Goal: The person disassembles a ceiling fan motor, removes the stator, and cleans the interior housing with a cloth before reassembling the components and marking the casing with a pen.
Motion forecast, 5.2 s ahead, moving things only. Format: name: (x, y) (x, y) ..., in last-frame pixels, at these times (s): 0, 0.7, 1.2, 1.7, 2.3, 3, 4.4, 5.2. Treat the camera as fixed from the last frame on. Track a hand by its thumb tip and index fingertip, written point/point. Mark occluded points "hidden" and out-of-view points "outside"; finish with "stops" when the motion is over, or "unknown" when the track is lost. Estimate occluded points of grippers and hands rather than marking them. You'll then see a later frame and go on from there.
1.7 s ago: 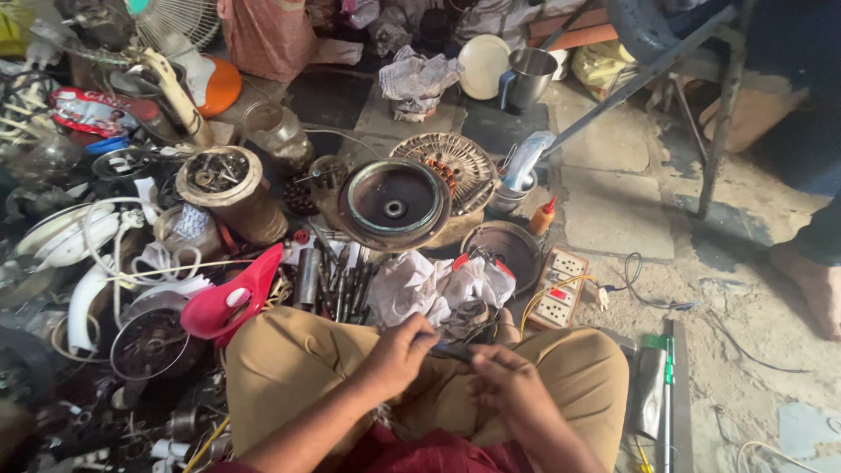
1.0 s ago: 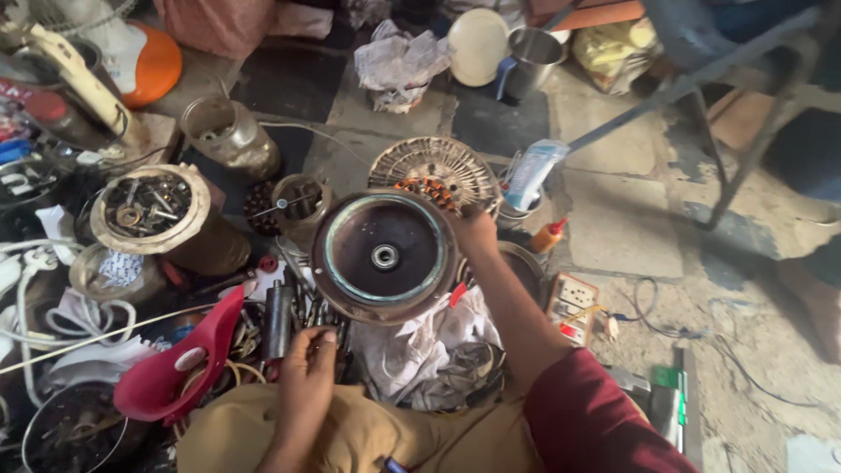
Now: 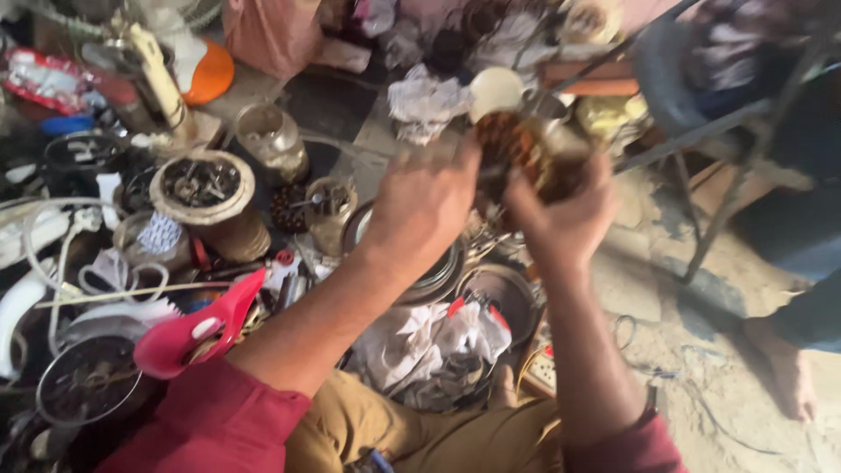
round motor housing with bearing: (427, 269) (427, 269) (415, 249) (406, 221) (428, 263) (429, 271) (428, 262) (435, 255)
copper-wound stator with shaft: (526, 155) (531, 274) (530, 230) (549, 216) (464, 196) (407, 199) (417, 228) (459, 241)
left hand: (462, 181)/(466, 154) (410, 258)/(421, 253) (387, 245)/(385, 229) (374, 221)/(365, 199) (392, 250)/(392, 235) (371, 234)/(384, 238) (393, 228)/(388, 223) (442, 277)/(428, 216)
right hand: (519, 175)/(557, 157) (572, 285)/(519, 249) (596, 251)/(545, 222) (616, 241)/(575, 217) (479, 245)/(507, 189) (428, 263)/(432, 179) (467, 230)/(457, 231) (651, 400)/(663, 384)

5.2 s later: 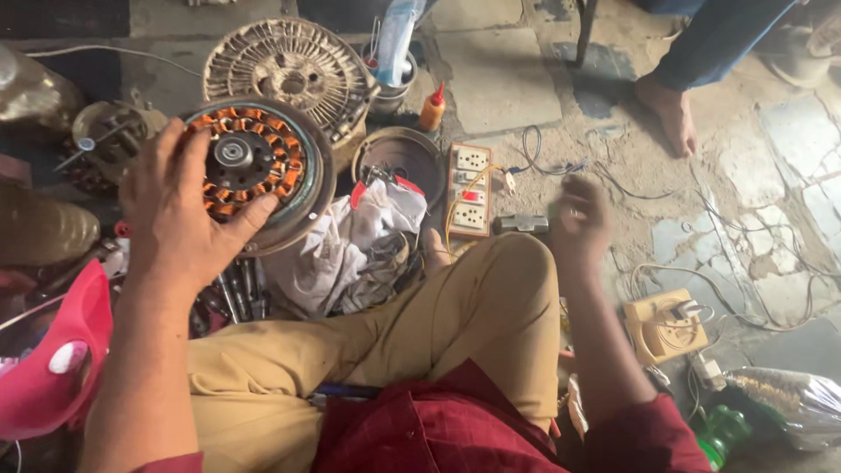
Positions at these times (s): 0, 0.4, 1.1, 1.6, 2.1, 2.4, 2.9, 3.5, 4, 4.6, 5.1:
round motor housing with bearing: (263, 173) (260, 186) (259, 184) (258, 183) (249, 205) (240, 196) (252, 201) (244, 199) (236, 200) (236, 200) (234, 184)
copper-wound stator with shaft: (246, 160) (234, 165) (233, 162) (232, 160) (225, 173) (219, 171) (230, 173) (225, 177) (216, 175) (214, 174) (223, 171)
hammer: (523, 226) (523, 226) (576, 181) (426, 111) (191, 116) (177, 59) (179, 113) (160, 102) (157, 119) (144, 111) (317, 84)
left hand: (274, 206)/(200, 132) (271, 206)/(178, 132) unknown
right hand: (563, 214)/(571, 193) (532, 265)/(537, 258) (562, 233)/(582, 231) (445, 170)/(459, 151) (275, 171)/(267, 116) (264, 138)/(261, 72) (267, 161)/(261, 101) (263, 157)/(261, 104) (266, 168)/(264, 111) (260, 158)/(255, 104) (373, 147)/(389, 100)

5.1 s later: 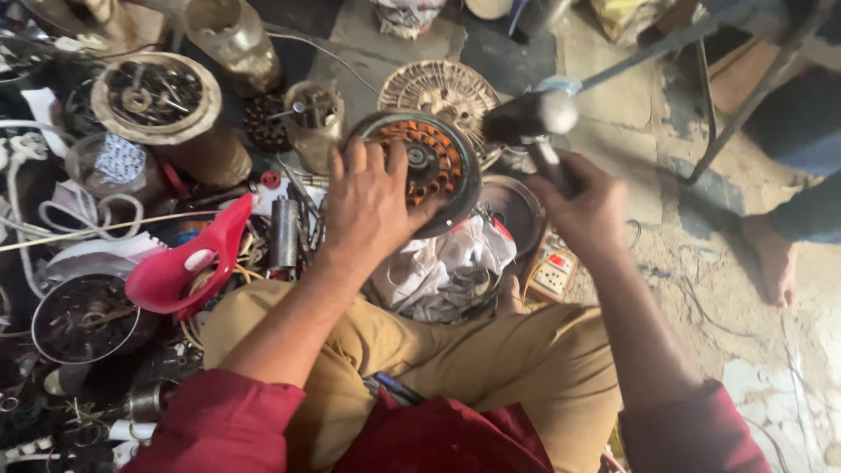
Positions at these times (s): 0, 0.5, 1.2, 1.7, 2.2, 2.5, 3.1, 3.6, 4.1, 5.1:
round motor housing with bearing: (420, 175) (471, 179) (463, 182) (473, 177) (460, 179) (447, 177) (441, 172) (468, 164) (476, 168) (476, 168)
copper-wound stator with shaft: (418, 163) (458, 166) (450, 168) (460, 165) (449, 163) (440, 165) (436, 163) (454, 156) stops
hammer: (534, 125) (632, 301) (601, 310) stops
round metal motor cover: (510, 213) (510, 213) (510, 213) (510, 213) (510, 213) (510, 213) (510, 213) (510, 213) (510, 213) (495, 222)
large white cloth: (440, 263) (440, 263) (440, 263) (440, 263) (440, 263) (440, 263) (440, 263) (419, 268) (424, 272) (436, 272)
left hand: (443, 202)/(393, 139) (452, 199)/(443, 127) (423, 204)/(437, 130) (457, 169)/(436, 145) (426, 180)/(401, 125) (426, 185)/(396, 129) (424, 180)/(392, 126) (411, 166)/(395, 131) (423, 277)/(419, 266) (434, 306)/(427, 293)
right hand: (532, 184)/(556, 153) (618, 327)/(639, 326) (603, 344)/(608, 338) (631, 280)/(643, 268) (457, 186)/(463, 139) (449, 206)/(459, 163) (481, 219)/(493, 179) (466, 262)/(477, 223) (452, 245)/(454, 221) (523, 224)/(531, 201)

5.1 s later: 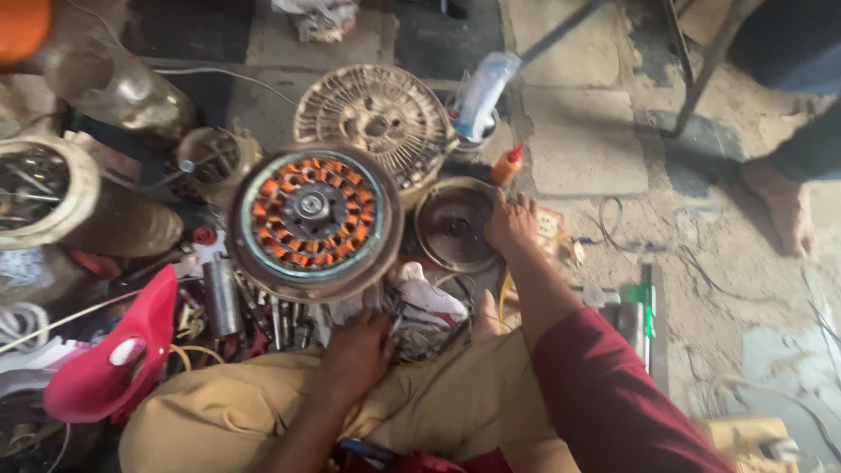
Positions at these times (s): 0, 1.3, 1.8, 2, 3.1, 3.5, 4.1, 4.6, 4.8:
round metal motor cover: (460, 225) (520, 198) (489, 271) (432, 355) (481, 288) (391, 213) (393, 195) stops
large white cloth: (401, 296) (370, 303) (349, 322) (367, 321) (451, 317) (437, 327) (688, 345) (685, 357) (685, 357)
dirty grey-brown rag: (423, 335) (423, 335) (423, 335) (423, 335) (423, 335) (423, 335) (423, 335) (420, 335) (414, 308)
left hand: (394, 340)/(386, 326) (423, 299)/(410, 269) (444, 289)/(449, 266) (343, 319)/(332, 282) (391, 221)/(377, 187) (303, 165)/(309, 143) (312, 151)/(326, 144) (322, 161)/(329, 140) (323, 158)/(319, 136)
right hand: (496, 219)/(499, 191) (583, 199)/(573, 200) (546, 230)/(525, 211) (449, 267)/(416, 253) (488, 297)/(486, 279) (499, 296)/(490, 298) (758, 217)/(763, 219) (421, 301)/(431, 290) (389, 299)/(401, 283)

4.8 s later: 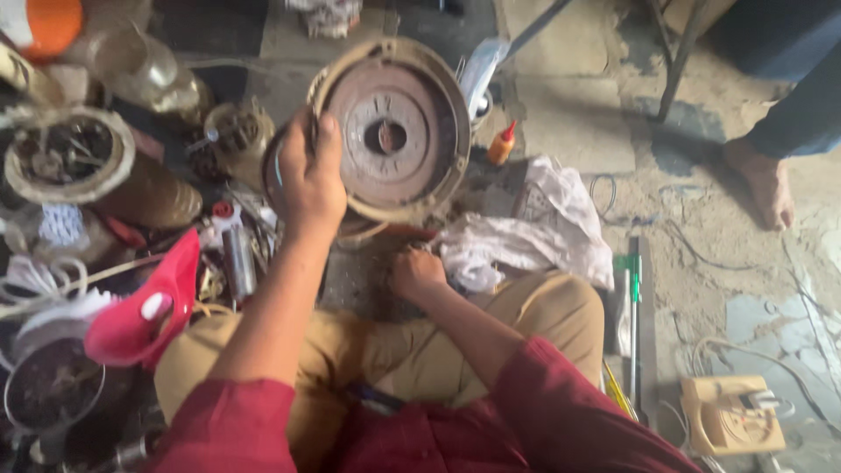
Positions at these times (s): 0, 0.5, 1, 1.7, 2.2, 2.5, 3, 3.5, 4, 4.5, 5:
round metal motor cover: (389, 134) (468, 138) (483, 180) (496, 158) (502, 167) (519, 163) (529, 175) (482, 173) (476, 176) (494, 187) (490, 187)
dirty grey-brown rag: (410, 273) (503, 117) (535, 170) (511, 194) (552, 147) (552, 163) (553, 186) (554, 206) (496, 199) (498, 174) (516, 194)
left hand: (331, 121)/(326, 107) (421, 140)/(416, 115) (448, 165)/(444, 139) (456, 154)/(450, 126) (489, 205)/(476, 153) (544, 249)/(483, 156) (555, 247)/(515, 154) (436, 169)/(439, 143) (433, 170)/(432, 144) (446, 181)/(445, 153) (456, 175)/(453, 146)
right hand: (387, 274)/(398, 261) (460, 189)/(464, 158) (478, 202)/(473, 190) (494, 185)/(508, 154) (494, 188)/(486, 178) (538, 189)/(518, 182) (522, 179)/(520, 147) (584, 175)/(596, 166) (475, 222)/(483, 201) (477, 168)/(486, 154) (496, 223)/(488, 192)

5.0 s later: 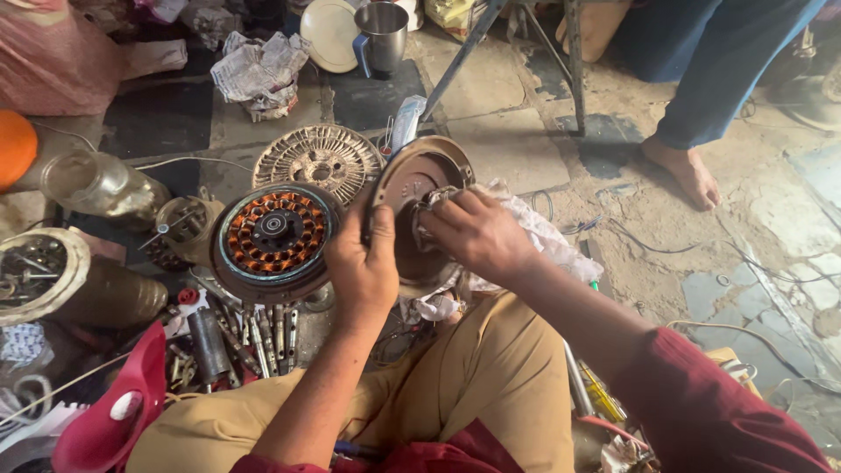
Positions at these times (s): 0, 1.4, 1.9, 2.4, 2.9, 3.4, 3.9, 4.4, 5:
round metal motor cover: (420, 213) (449, 229) (368, 330) (343, 331) (334, 326) (338, 325) (332, 324) (381, 302) (409, 260)
large white cloth: (549, 243) (549, 243) (549, 243) (484, 211) (438, 225) (490, 222) stops
dirty grey-brown rag: (436, 217) hidden (405, 243) (412, 204) (440, 237) (440, 237) (440, 237) (440, 237) hidden
blue marker pen: (352, 449) (352, 449) (352, 449) (352, 449) (352, 449) (352, 449) (352, 449) (367, 440) (467, 297)
left hand: (385, 208)/(379, 182) (405, 257)/(398, 243) (344, 368)/(339, 352) (316, 362)/(305, 342) (316, 356)/(289, 348) (320, 363)/(310, 345) (315, 359)/(318, 354) (350, 328)/(338, 305) (381, 284)/(374, 262)
right hand: (437, 245)/(423, 218) (518, 182)/(493, 171) (410, 242)/(414, 217) (451, 183)/(459, 168) (478, 202)/(474, 169) (615, 343)/(611, 335) (551, 397)/(549, 387) (400, 438)/(387, 421) (467, 315)/(458, 307)

